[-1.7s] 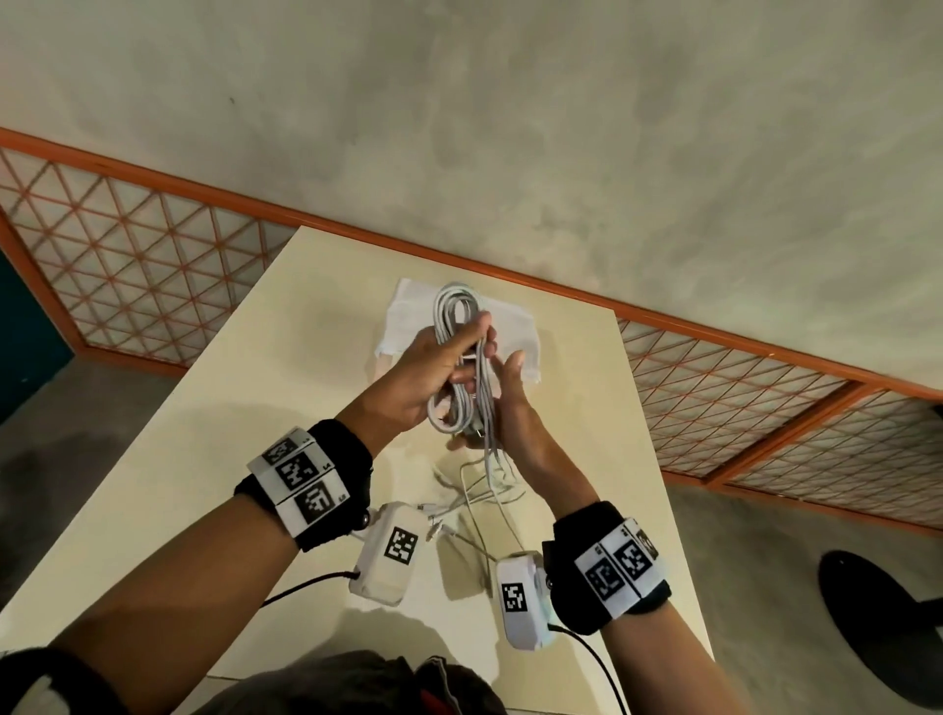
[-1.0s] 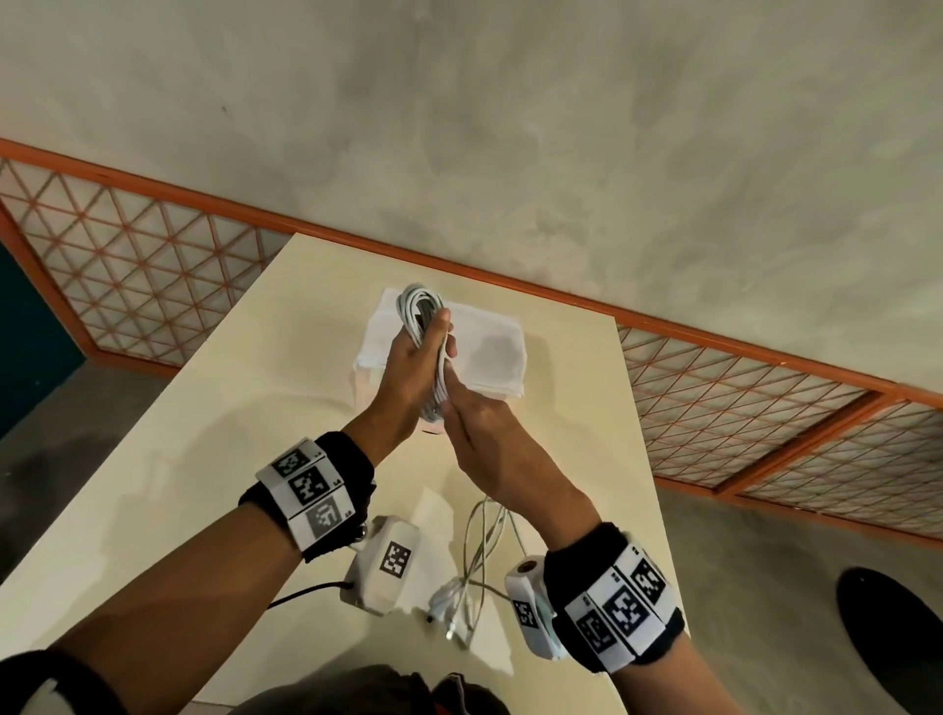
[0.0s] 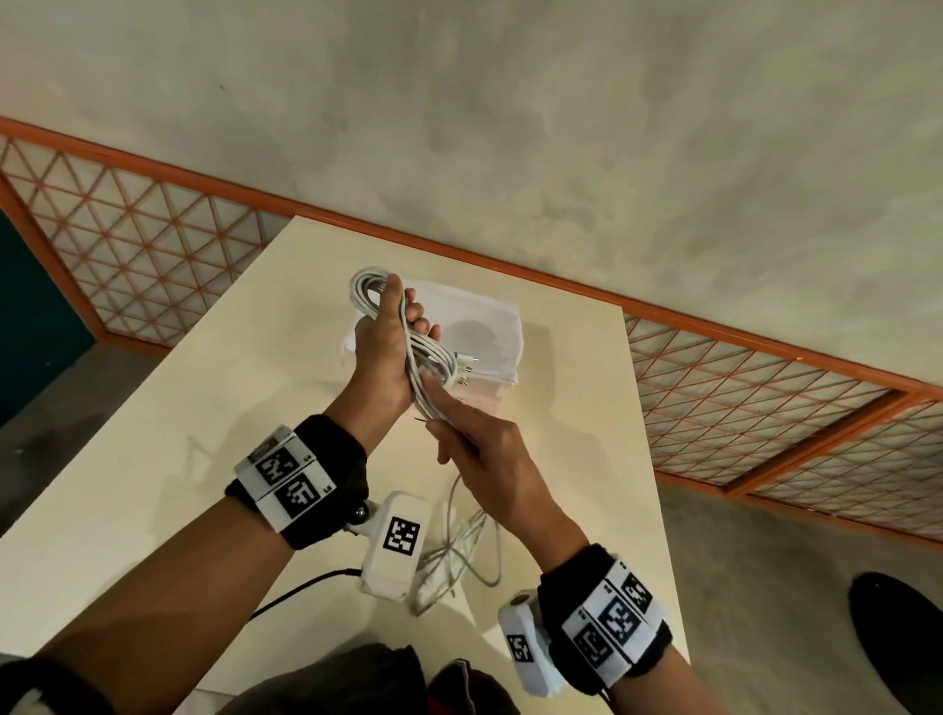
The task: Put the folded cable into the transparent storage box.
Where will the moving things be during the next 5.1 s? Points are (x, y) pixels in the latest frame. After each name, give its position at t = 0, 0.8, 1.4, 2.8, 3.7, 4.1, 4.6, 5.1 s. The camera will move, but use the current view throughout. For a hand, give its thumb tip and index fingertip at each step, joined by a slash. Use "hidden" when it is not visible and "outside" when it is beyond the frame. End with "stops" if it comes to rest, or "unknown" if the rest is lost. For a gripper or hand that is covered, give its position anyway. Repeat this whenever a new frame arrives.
coiled white cable: (408, 336) (432, 357) (443, 357) (452, 426) (451, 452) (449, 452) (456, 417) (462, 405)
left hand: (399, 276)/(415, 296) (445, 289)/(448, 319) (472, 302)/(469, 331) (506, 394)/(486, 437) (489, 384)/(482, 458) (491, 365)/(482, 461) (476, 379)/(480, 422) (481, 357)/(485, 394)
right hand: (433, 421)/(427, 368) (498, 441)/(480, 419) (480, 431)/(496, 396) (472, 437)/(515, 378) (506, 369)/(524, 408) (496, 368)/(508, 402) (539, 365)/(521, 386) (486, 387)/(474, 411)

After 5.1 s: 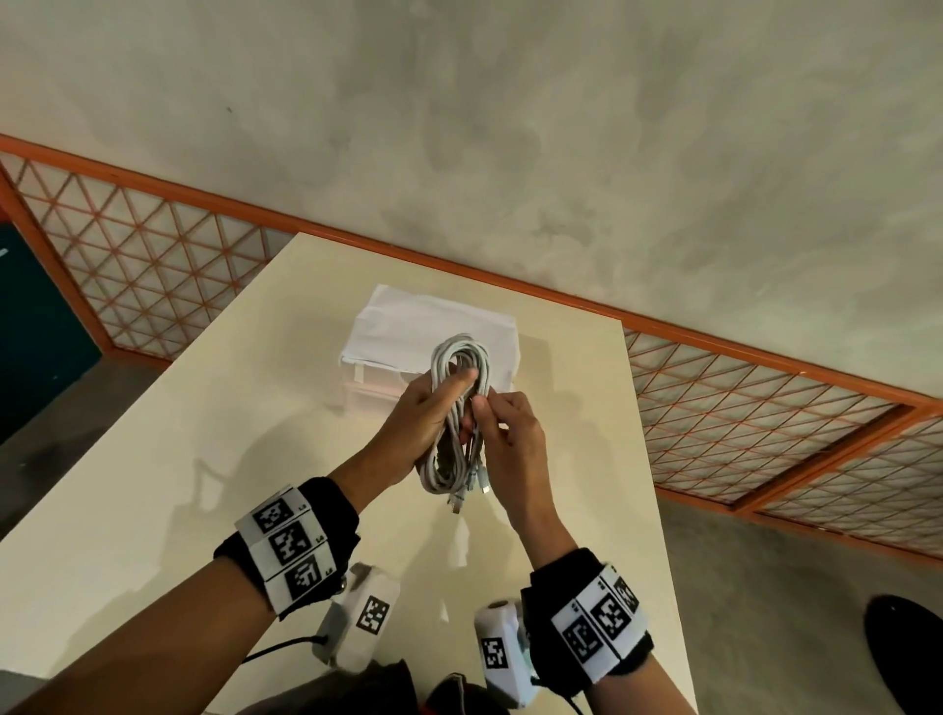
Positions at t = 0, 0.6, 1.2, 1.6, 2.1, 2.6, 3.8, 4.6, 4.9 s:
coiled white cable: (454, 416) (454, 415) (453, 411) (453, 407) (459, 414) (462, 416) (444, 429) (448, 438) (447, 459)
left hand: (473, 367)/(476, 405) (479, 371)/(493, 395) (481, 367)/(498, 393) (478, 364)/(497, 389) (473, 368)/(495, 392) (475, 381)/(497, 402) (450, 345)/(450, 371) (453, 358)/(445, 391) (454, 379)/(440, 401)
right hand: (478, 398)/(466, 422) (480, 396)/(482, 398) (478, 414)/(482, 383) (476, 411)/(473, 384) (427, 449)/(432, 421) (429, 457)/(433, 454) (428, 477)/(448, 472) (438, 484)/(460, 485) (433, 493)/(447, 500)

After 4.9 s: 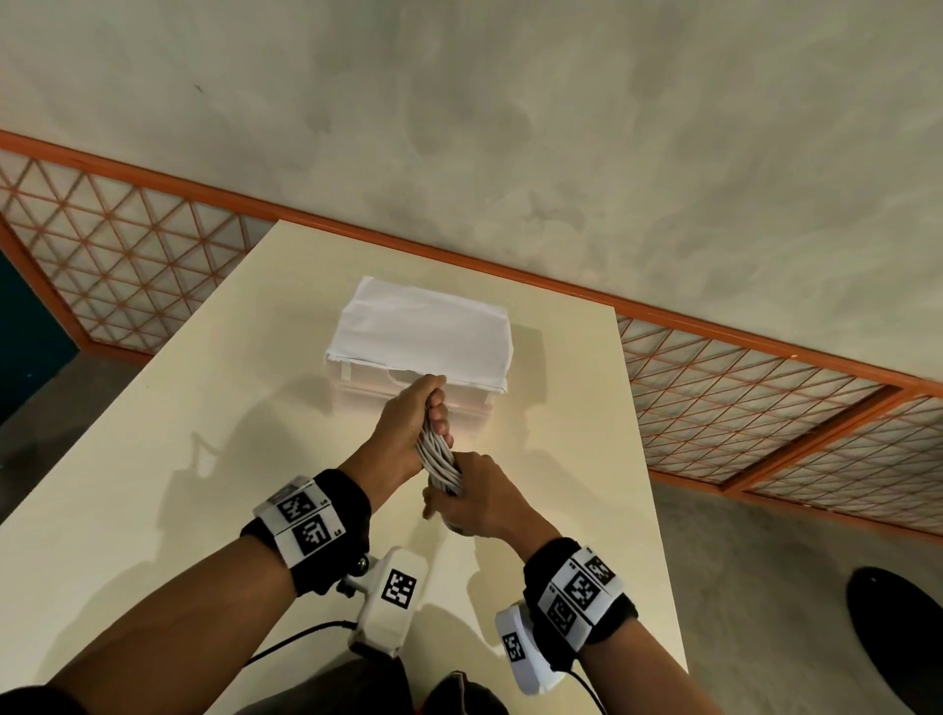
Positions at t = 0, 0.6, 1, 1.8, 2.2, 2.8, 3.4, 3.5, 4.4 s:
coiled white cable: (441, 461) (469, 477) (487, 479) (416, 428) (417, 432) (406, 432) (418, 422) stops
transparent storage box drawer: (410, 413) (410, 413) (413, 407) (391, 439) (396, 442) (390, 438) (388, 437) (388, 435) (396, 425)
left hand: (446, 378)/(431, 402) (404, 399)/(428, 416) (399, 393)/(421, 412) (359, 431)/(389, 457) (358, 442)/(391, 464) (360, 445)/(388, 465) (361, 446)/(389, 468) (361, 446)/(388, 467) (370, 432)/(397, 452)
right hand: (427, 496)/(441, 503) (465, 505)/(487, 516) (482, 507)/(498, 513) (430, 458)/(434, 443) (441, 457)/(445, 446) (404, 464)/(420, 461) (402, 437)/(427, 428) (398, 435)/(437, 422) (398, 431)/(449, 408)

